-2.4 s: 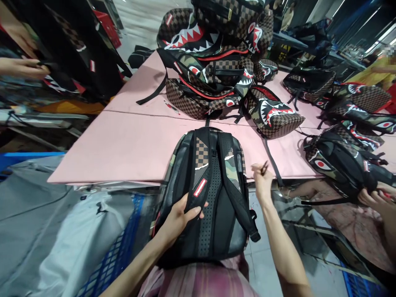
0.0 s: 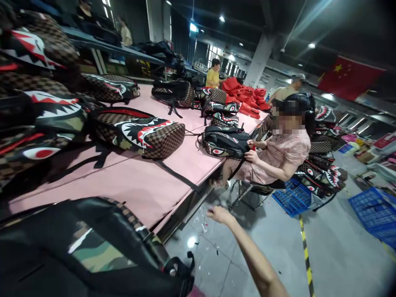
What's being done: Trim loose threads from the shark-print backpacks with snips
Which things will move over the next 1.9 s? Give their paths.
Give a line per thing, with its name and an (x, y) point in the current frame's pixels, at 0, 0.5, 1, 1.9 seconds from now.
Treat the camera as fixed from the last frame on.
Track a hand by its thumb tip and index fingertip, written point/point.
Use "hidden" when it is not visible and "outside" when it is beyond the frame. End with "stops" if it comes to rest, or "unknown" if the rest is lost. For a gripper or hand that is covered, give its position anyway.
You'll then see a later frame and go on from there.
black shark-print backpack: hidden (97, 241) outside outside
small black thread snips: (210, 211) (168, 232) (186, 250) (184, 248)
right hand: (206, 205)/(204, 216) (159, 238)/(153, 240) (167, 279)/(174, 276) (170, 259)/(169, 246)

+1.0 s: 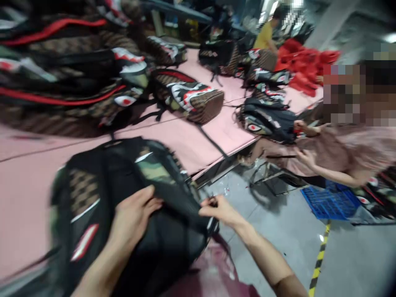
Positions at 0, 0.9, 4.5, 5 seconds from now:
black shark-print backpack: (136, 219) (105, 246) (146, 208) (113, 213)
small black thread snips: (212, 202) (210, 200) (209, 175) (100, 170)
left hand: (164, 184)/(167, 187) (100, 236)/(101, 223) unknown
right hand: (196, 216)/(201, 215) (199, 203)/(199, 193) (199, 180)/(201, 183) (95, 176)/(100, 162)

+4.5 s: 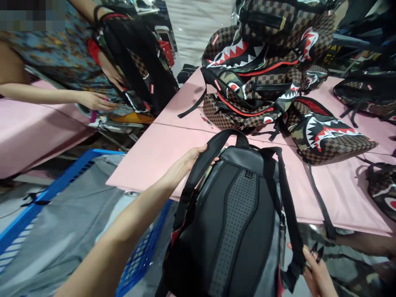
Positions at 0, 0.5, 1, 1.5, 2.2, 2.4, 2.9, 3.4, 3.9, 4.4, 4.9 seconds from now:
black shark-print backpack: (234, 219) (232, 219) (232, 209) (230, 209) (232, 212) (233, 211) (238, 216) (227, 248) (225, 244) (226, 244) (227, 238)
small black thread snips: (317, 252) (243, 180) (229, 158) (226, 156) (243, 165) (253, 165) (271, 176) (252, 232) (248, 220) (250, 231) (252, 187)
right hand: (301, 247)/(295, 247) (240, 184)/(244, 173) (231, 160)/(231, 159) (228, 158)/(228, 159) (247, 164)/(245, 162) (254, 164)/(252, 162) (270, 173)/(269, 177) (266, 230)/(256, 225) (257, 217)/(253, 215) (262, 228)/(249, 216) (255, 191)/(253, 186)

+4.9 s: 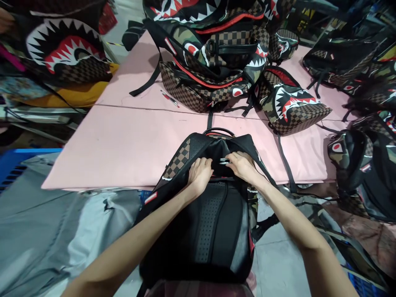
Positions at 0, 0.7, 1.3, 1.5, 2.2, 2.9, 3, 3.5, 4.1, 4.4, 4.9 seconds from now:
black shark-print backpack: (203, 210) (206, 205) (206, 203) (207, 203) (206, 204) (206, 215) (205, 218) (203, 210) (225, 173) (228, 176) (223, 175)
small black thread snips: (224, 162) (218, 160) (218, 161) (218, 161) (219, 161) (228, 204) (225, 212) (235, 187) (304, 200) (269, 236) (193, 239)
left hand: (210, 170)/(211, 166) (203, 186)/(212, 181) (203, 186)/(213, 181) (203, 186)/(213, 181) (202, 187)/(213, 181) (197, 200)/(212, 194) (195, 204)/(210, 198) (208, 183)/(212, 181) (211, 173)/(216, 165) (182, 229)/(188, 216) (187, 233)/(194, 217)
right hand: (227, 165)/(225, 160) (218, 163)/(218, 165) (218, 163)/(220, 164) (218, 162)/(219, 164) (221, 163)/(221, 165) (234, 196)/(229, 196) (235, 202)/(227, 201) (241, 190)/(231, 189) (290, 196)/(282, 188) (264, 236)/(256, 231) (195, 238)/(196, 232)

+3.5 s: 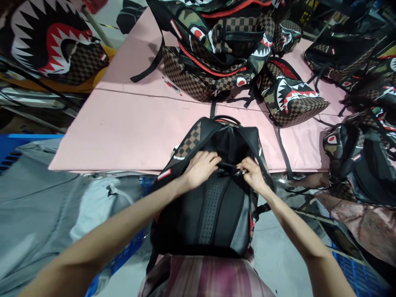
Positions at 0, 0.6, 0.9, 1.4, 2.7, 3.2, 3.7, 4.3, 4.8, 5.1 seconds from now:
black shark-print backpack: (209, 191) (231, 158) (233, 161) (228, 160) (217, 186) (217, 180) (218, 179) (224, 181) (221, 183) (225, 184)
small black thread snips: (239, 172) (302, 180) (269, 215) (200, 216) (298, 171) (279, 184) (268, 193) (294, 194) (260, 183) (259, 178)
left hand: (214, 167)/(217, 166) (218, 157)/(222, 151) (191, 206)/(196, 195) (195, 210)/(202, 197) unknown
right hand: (245, 174)/(235, 173) (290, 177)/(282, 171) (264, 213)/(257, 211) (202, 216)/(203, 211) (288, 170)/(274, 178) (274, 180)/(270, 177) (267, 192)/(261, 187) (284, 190)/(288, 184) (261, 186)/(261, 182) (262, 183)/(260, 180)

